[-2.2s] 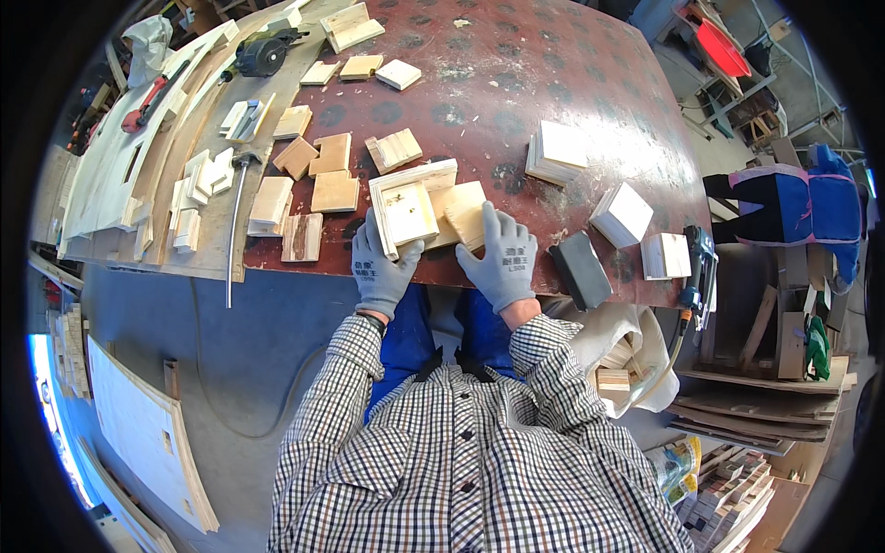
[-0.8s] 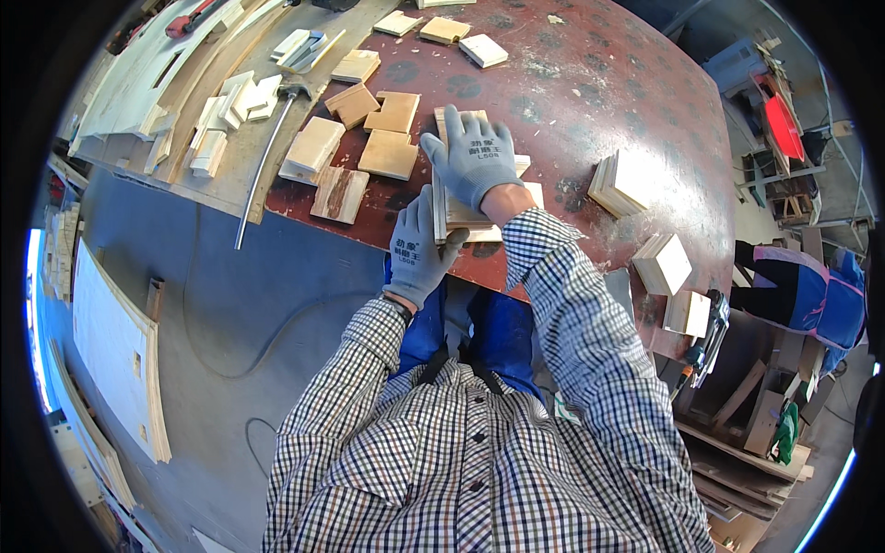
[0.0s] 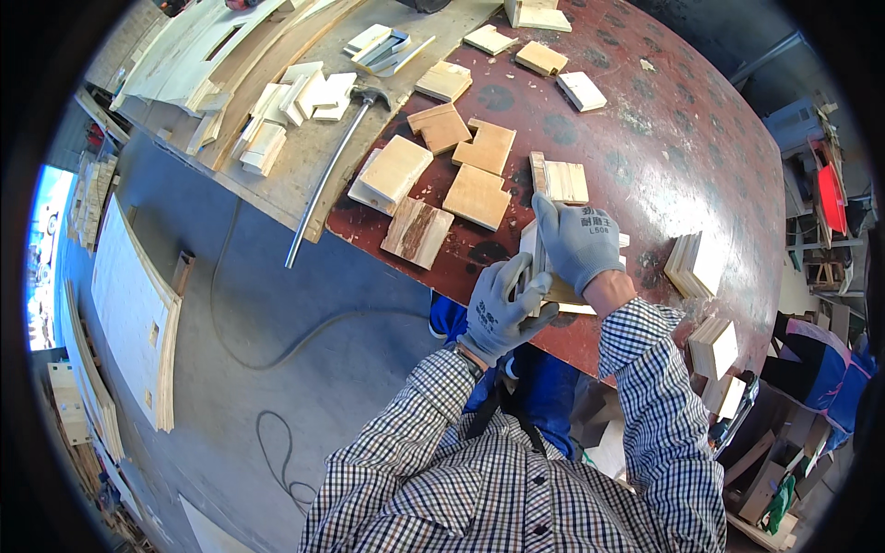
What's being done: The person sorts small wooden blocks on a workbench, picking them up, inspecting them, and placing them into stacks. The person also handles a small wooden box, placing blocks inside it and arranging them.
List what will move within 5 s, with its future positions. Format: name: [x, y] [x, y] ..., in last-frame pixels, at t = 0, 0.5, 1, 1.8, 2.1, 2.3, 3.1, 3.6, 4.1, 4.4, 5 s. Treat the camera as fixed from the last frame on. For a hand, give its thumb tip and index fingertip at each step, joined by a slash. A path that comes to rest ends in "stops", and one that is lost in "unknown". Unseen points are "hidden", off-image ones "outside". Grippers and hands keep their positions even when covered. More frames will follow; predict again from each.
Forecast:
thick yellowish wooden block: [560, 263] [556, 265] [537, 259] [536, 234] [556, 234] [583, 241] [622, 317] stops
stack of tan wooden blocks: [390, 174] [390, 174] [390, 174] [390, 174] [390, 174] [390, 174] [386, 157] [364, 153] [380, 156] [368, 146] [365, 242]
left hand: [552, 307]/[547, 276] [561, 307]/[524, 243] [540, 295]/[519, 243] [504, 255]/[483, 210] [510, 252]/[493, 209] [520, 254]/[493, 206] [393, 169]/[362, 142] [317, 146]/[329, 138] [394, 170]/[358, 143] [370, 173]/[357, 153] [336, 295]/[358, 209]
right hand: [543, 217]/[542, 205] [542, 225]/[537, 200] [519, 201]/[527, 215] [493, 263]/[541, 224] [518, 259]/[564, 226] [557, 269]/[600, 239] [596, 334]/[640, 320] stops

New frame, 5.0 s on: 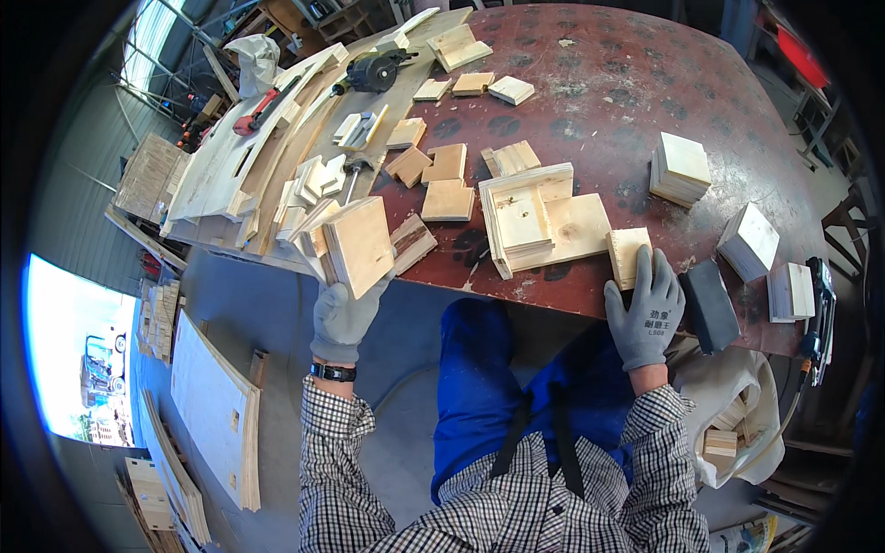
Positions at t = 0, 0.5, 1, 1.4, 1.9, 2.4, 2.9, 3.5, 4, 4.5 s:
stack of tan wooden blocks: [347, 245] [343, 231] [381, 209] stops
notched orange wooden block: [444, 163] [444, 163] [444, 163] [444, 163] [444, 163] [444, 163] [454, 159] [459, 160] [533, 199] [528, 208]
left hand: [331, 287]/[348, 233] [354, 255]/[334, 229] [395, 230]/[358, 200] [393, 238]/[361, 202] [452, 239]/[432, 193] [487, 227]/[460, 191] [475, 182]/[462, 164] [473, 174]/[444, 155] [552, 230]/[516, 192] [550, 255]/[506, 209]

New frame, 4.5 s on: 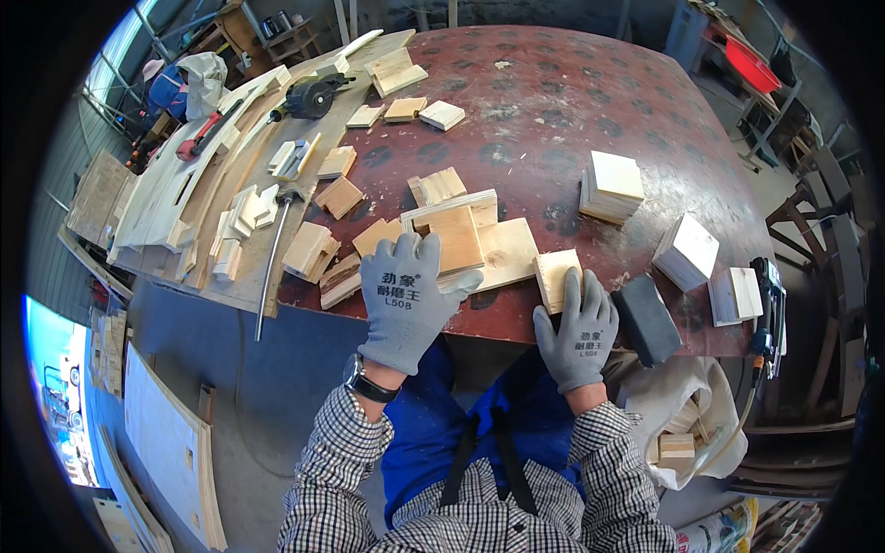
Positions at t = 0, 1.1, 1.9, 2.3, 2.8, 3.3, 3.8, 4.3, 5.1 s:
notched orange wooden block: [451, 238] [443, 210] [265, 274] [269, 244] [337, 210] [342, 217] stops
left hand: [476, 283]/[429, 239] [457, 229]/[452, 177] [264, 276]/[260, 264] [263, 249]/[261, 237] [348, 215]/[326, 184] [473, 285]/[419, 240] [457, 279]/[423, 244] [454, 282]/[421, 247] [471, 284]/[416, 248]
right hand: [542, 311]/[576, 270] [548, 309]/[580, 270] [552, 308]/[584, 268] [552, 309]/[586, 268] [551, 310]/[584, 270] [523, 314]/[556, 256] [460, 274]/[481, 238] [443, 264]/[470, 215] [444, 262]/[482, 237]

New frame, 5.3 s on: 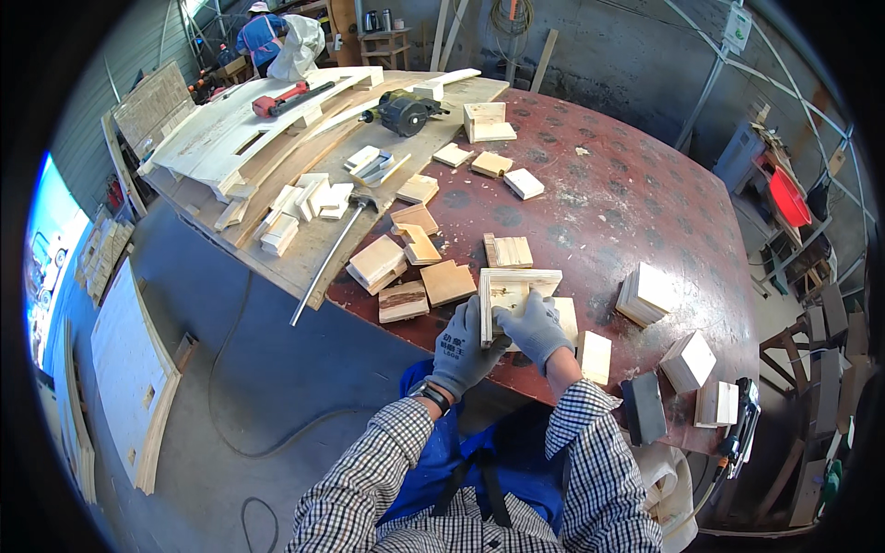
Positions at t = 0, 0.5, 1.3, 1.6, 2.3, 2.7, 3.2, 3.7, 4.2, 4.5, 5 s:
left hand: [509, 338]/[478, 294] [515, 340]/[481, 296] [528, 342]/[491, 298] [523, 344]/[491, 299] [521, 346]/[489, 300] [393, 297]/[385, 258] [320, 207]/[348, 178] [316, 185]/[321, 159] [314, 173]/[302, 155] [334, 188]/[330, 165] [323, 179]/[313, 167]
right hand: [492, 313]/[526, 300] [503, 316]/[520, 308] [539, 320]/[545, 309] [538, 309]/[547, 308] [534, 325]/[552, 300] [528, 337]/[548, 307] [525, 340]/[549, 306] [522, 339]/[544, 306] [531, 342]/[552, 315] [534, 345]/[554, 319] [539, 353]/[558, 332]

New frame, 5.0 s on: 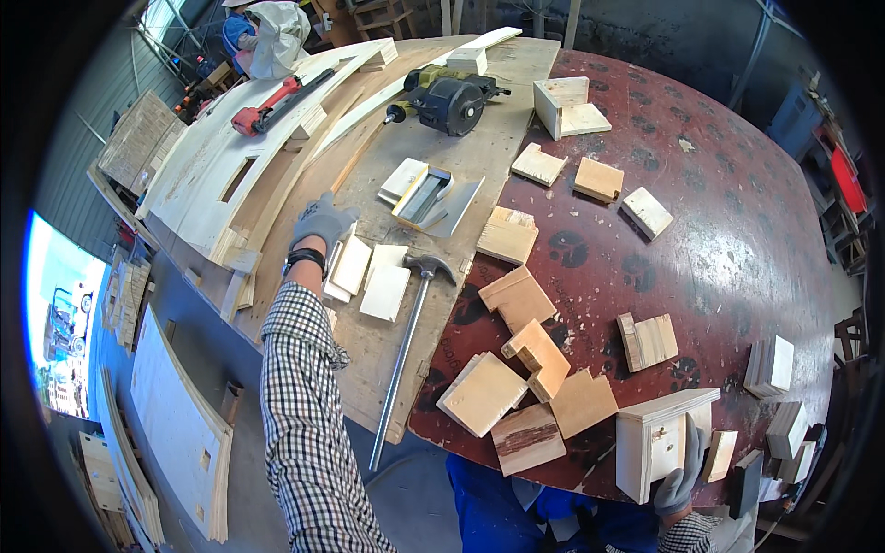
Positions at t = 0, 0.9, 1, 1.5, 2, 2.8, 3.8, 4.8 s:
thin white wood piece with brown patch: [340, 232] [279, 286] [365, 387] [660, 457] [670, 454] [677, 435] [671, 430] [669, 437]
left hand: [349, 213]/[330, 195] [186, 308]/[281, 205] [260, 417]/[372, 274] [645, 477]/[670, 438] [659, 471]/[685, 430] [669, 452]/[672, 414] [662, 453]/[666, 416] [663, 464]/[664, 423]
right hand: [674, 468]/[685, 420] [668, 459]/[683, 405] [670, 455]/[682, 401] [689, 439]/[682, 395] [696, 443]/[682, 395] [690, 443]/[689, 387] [698, 446]/[697, 386] [698, 453]/[689, 400]

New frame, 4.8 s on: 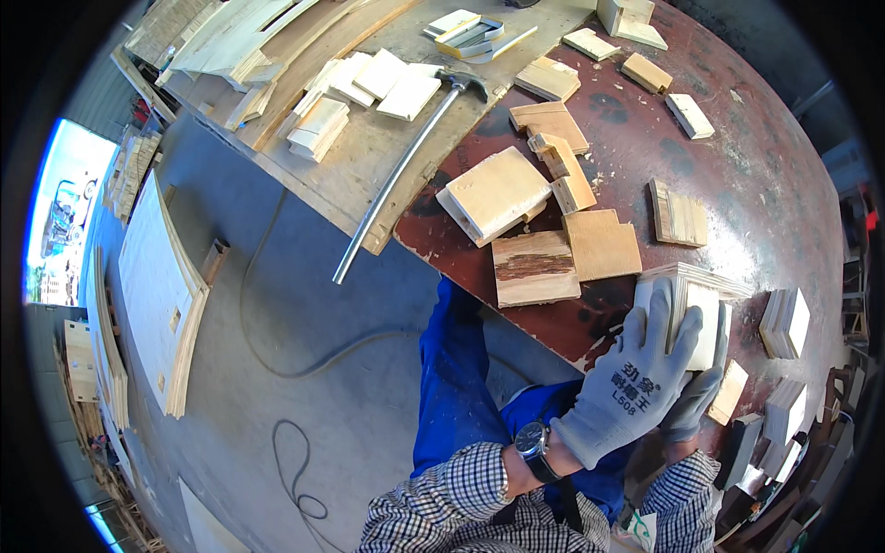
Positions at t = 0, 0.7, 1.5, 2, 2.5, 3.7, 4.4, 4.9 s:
thin white wood piece with brown patch: [698, 325] [719, 344] [533, 258] [407, 105] [383, 106] stops
pale rectangular wooden block: [318, 124] [318, 124] [318, 124] [318, 124] [320, 121] [696, 342] [707, 315] [703, 311]
left hand: [680, 368]/[695, 304] [698, 377]/[720, 333] [495, 304]/[509, 273] [385, 134]/[401, 123] [331, 143]/[292, 138] [645, 379]/[629, 294] [685, 357]/[669, 317] [679, 325]/[678, 294]
right hand: [717, 371]/[708, 316] [684, 359]/[693, 316] [641, 350]/[704, 302] [669, 348]/[708, 305] [674, 353]/[708, 310] [658, 345]/[704, 296] [639, 344]/[706, 292] [627, 361]/[709, 297]

